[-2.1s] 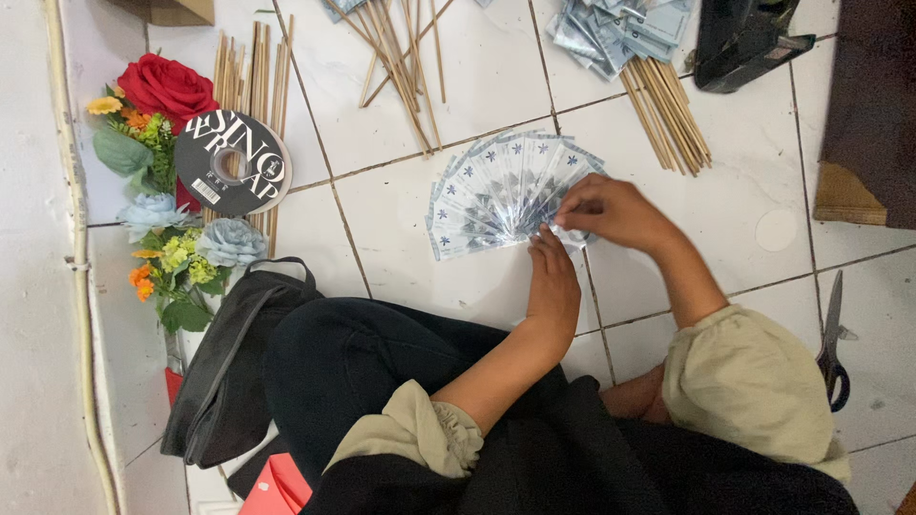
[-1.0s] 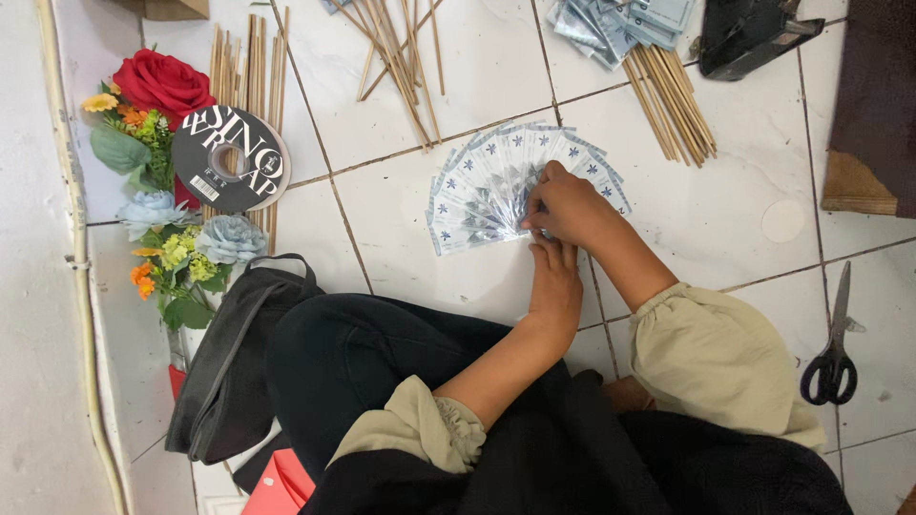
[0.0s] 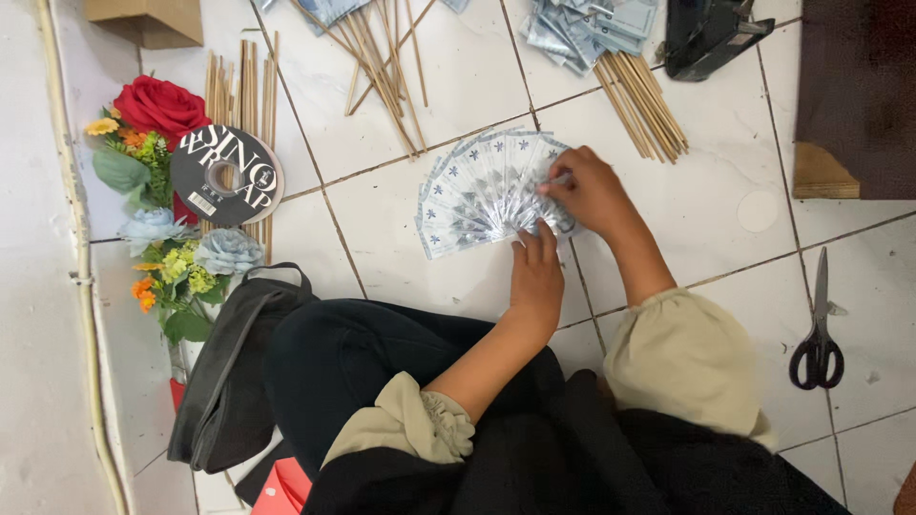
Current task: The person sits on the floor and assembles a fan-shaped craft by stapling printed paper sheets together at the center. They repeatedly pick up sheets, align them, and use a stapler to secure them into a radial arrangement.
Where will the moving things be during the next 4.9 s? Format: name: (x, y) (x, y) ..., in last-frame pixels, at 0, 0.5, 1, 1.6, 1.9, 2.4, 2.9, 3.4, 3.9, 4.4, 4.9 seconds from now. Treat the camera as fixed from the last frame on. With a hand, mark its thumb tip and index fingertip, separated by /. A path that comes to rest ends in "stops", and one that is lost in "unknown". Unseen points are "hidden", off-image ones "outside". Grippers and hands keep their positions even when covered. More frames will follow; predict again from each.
fan of banknotes: (497, 190) (521, 186) (514, 194) (506, 184) (504, 184) (503, 186) (512, 190) stops
left hand: (552, 270)/(545, 239) (505, 208)/(498, 173) (477, 175)/(453, 141) (462, 159)/(459, 150) (462, 158)/(457, 149) (445, 223)/(403, 222) (442, 216)/(432, 210) (440, 208)/(437, 199) (451, 210)/(440, 199) (451, 210)/(440, 200) (441, 212)/(430, 202)
right hand: (542, 188)/(554, 177) (585, 268)/(591, 265) (554, 254)/(580, 247) (549, 233)/(560, 226) (549, 233)/(563, 226) (551, 257)/(578, 247) (551, 261)/(579, 250) (553, 261)/(585, 254) (491, 254)/(484, 251) (486, 244)/(481, 251) (476, 241)/(473, 245)

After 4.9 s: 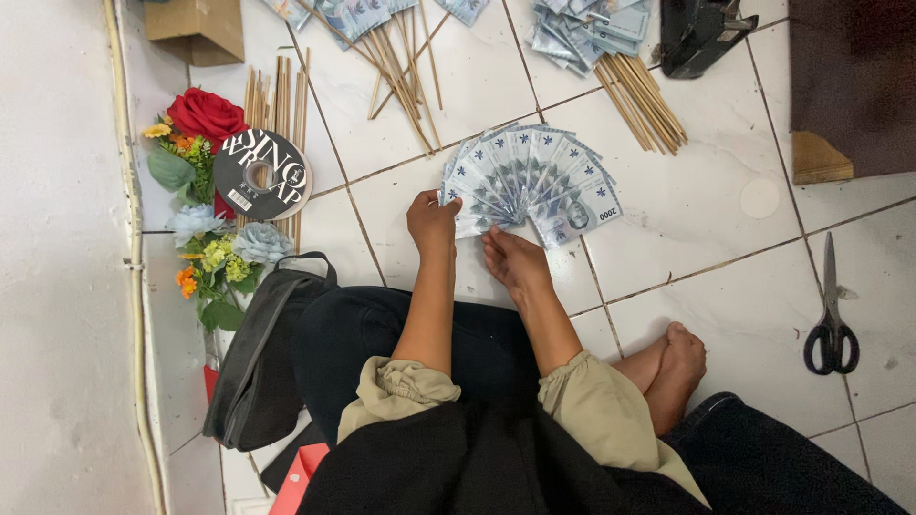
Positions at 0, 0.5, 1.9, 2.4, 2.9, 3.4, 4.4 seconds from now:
fan of banknotes: (524, 176) (518, 177) (506, 153) (507, 151) (502, 155) (512, 163) (512, 163)
coral plastic folder: (296, 476) (296, 476) (296, 476) (296, 476) (296, 476) (296, 476) outside
left hand: (459, 203)/(448, 195) (455, 199)/(441, 193) (469, 207)/(456, 185) (515, 235)/(527, 187) (435, 266)/(428, 235) (318, 447)/(261, 444) (280, 470)/(287, 475)
right hand: (492, 227)/(489, 233) (557, 206)/(584, 179) (524, 165)/(533, 130) (527, 167)/(533, 127) (542, 164)/(563, 121) (667, 203)/(706, 179) (674, 216)/(721, 191)

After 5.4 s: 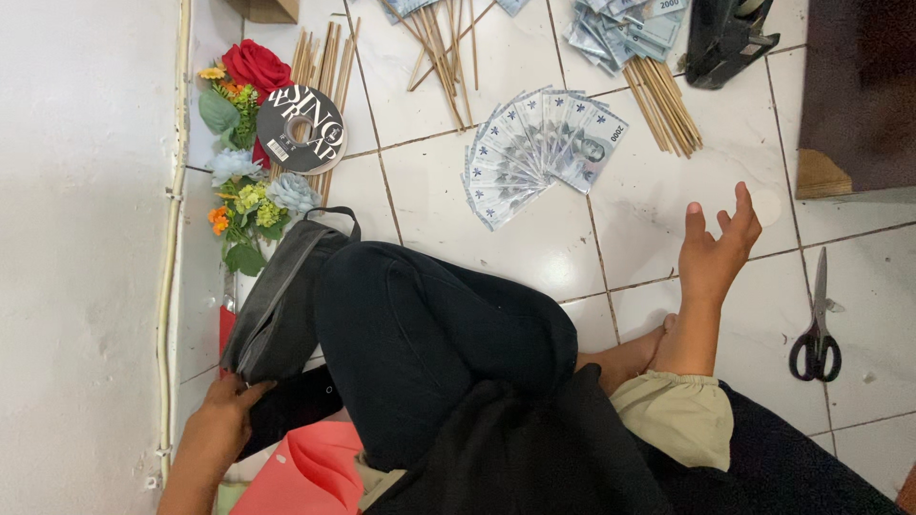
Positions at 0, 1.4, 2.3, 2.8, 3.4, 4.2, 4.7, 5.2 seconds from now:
2000 rupiah banknote: hidden hidden outside (612, 115) (596, 142) stops
black smartphone: (286, 408) (222, 405) stops
left hand: (240, 419)/(272, 382) (389, 250)/(392, 238) (529, 218)/(572, 169) (525, 212)/(551, 164) (543, 180)/(555, 165) (555, 187)/(563, 164) (554, 185)/(563, 163) (553, 178)/(562, 165)
right hand: (697, 208)/(742, 186) (684, 202)/(725, 182) (607, 21)/(616, 4) (623, 147)/(635, 136) (586, 170)/(605, 159) (580, 173)/(597, 157) (581, 172)/(599, 157) (581, 173)/(585, 154)

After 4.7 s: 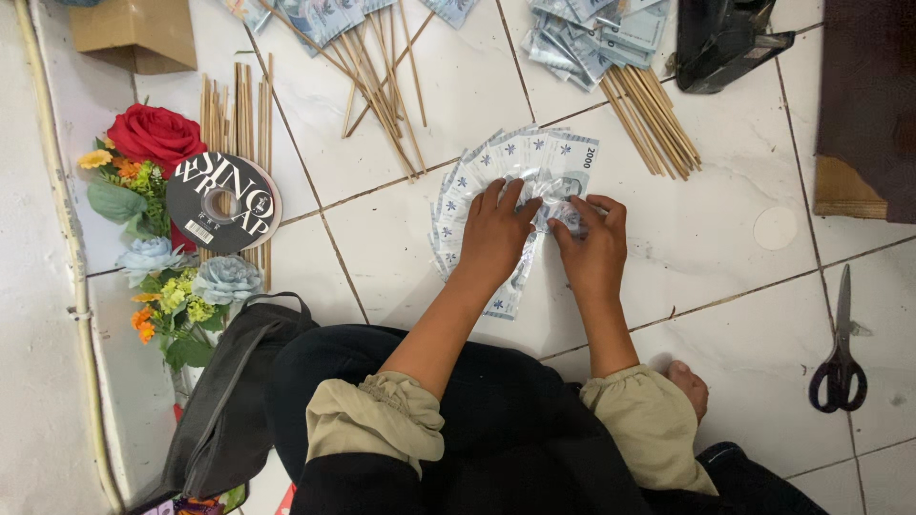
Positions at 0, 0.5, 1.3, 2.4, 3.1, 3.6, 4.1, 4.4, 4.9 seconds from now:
left hand: (528, 228)/(535, 203) (526, 222)/(535, 205) (523, 221)/(534, 205) (497, 226)/(528, 211) (510, 216)/(533, 204) (510, 218)/(536, 198) (514, 220)/(540, 162) (508, 219)/(537, 160) (522, 226)/(537, 157)
right hand: (556, 220)/(576, 199) (556, 221)/(559, 197) (539, 225)/(558, 196) (787, 13)/(776, 29) (778, 27)/(783, 24) (759, 68)/(760, 80) (751, 67)/(762, 72) (711, 121)/(721, 126) (535, 206)/(536, 198)

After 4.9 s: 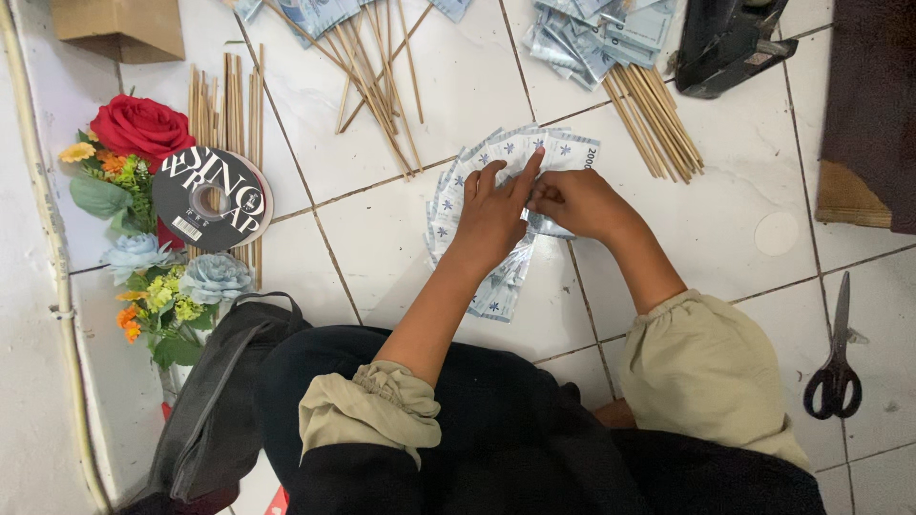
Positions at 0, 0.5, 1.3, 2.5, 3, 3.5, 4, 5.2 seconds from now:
2000 rupiah banknote: (570, 169) (572, 167) (565, 187) hidden hidden hidden hidden hidden
2000 rupiah banknote: hidden hidden hidden (584, 161) (577, 193) stops
left hand: (519, 227)/(535, 157) (518, 227)/(537, 156) (516, 225)/(542, 169) (517, 227)/(534, 194) (515, 217)/(535, 190) (526, 229)/(539, 186) (528, 224)/(545, 196) (536, 222)/(547, 191)
right hand: (533, 207)/(534, 199) (532, 210)/(537, 203) (601, 137)/(608, 143) (593, 203)/(632, 165) (569, 229)/(574, 207) (566, 226)/(575, 207) (567, 228)/(577, 209) (547, 218)/(565, 174)

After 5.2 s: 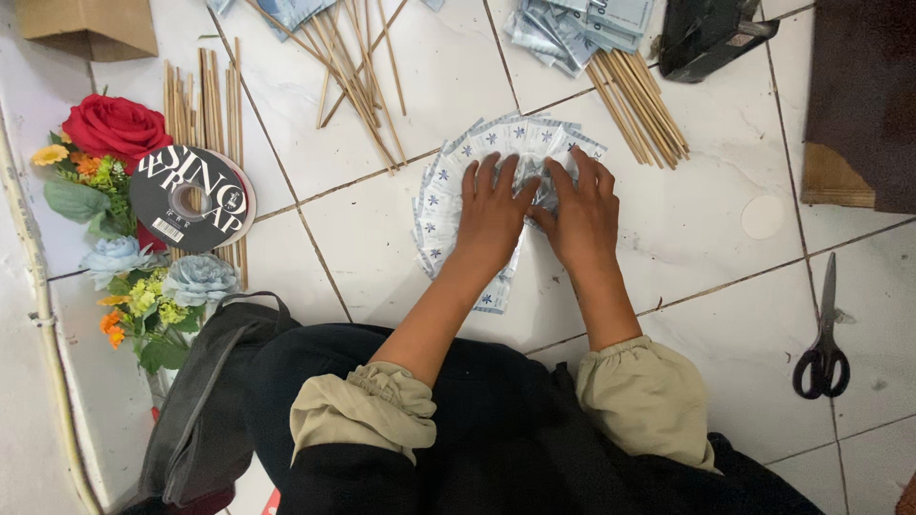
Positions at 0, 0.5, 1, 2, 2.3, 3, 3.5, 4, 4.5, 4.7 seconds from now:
left hand: (523, 213)/(533, 182) (556, 247)/(551, 217) (546, 257)/(545, 219) (551, 241)/(550, 222) (560, 269)/(543, 207) (560, 268)/(548, 208) (560, 269)/(549, 206) (559, 275)/(548, 217) stops
right hand: (533, 209)/(550, 164) (549, 220)/(553, 163) (548, 221)/(553, 163) (639, 126)/(656, 85) outside/(766, 19) (779, 21)/(790, 31) (751, 50)/(761, 50) (541, 201)/(538, 192) (518, 208)/(521, 207) (517, 208)/(523, 207)

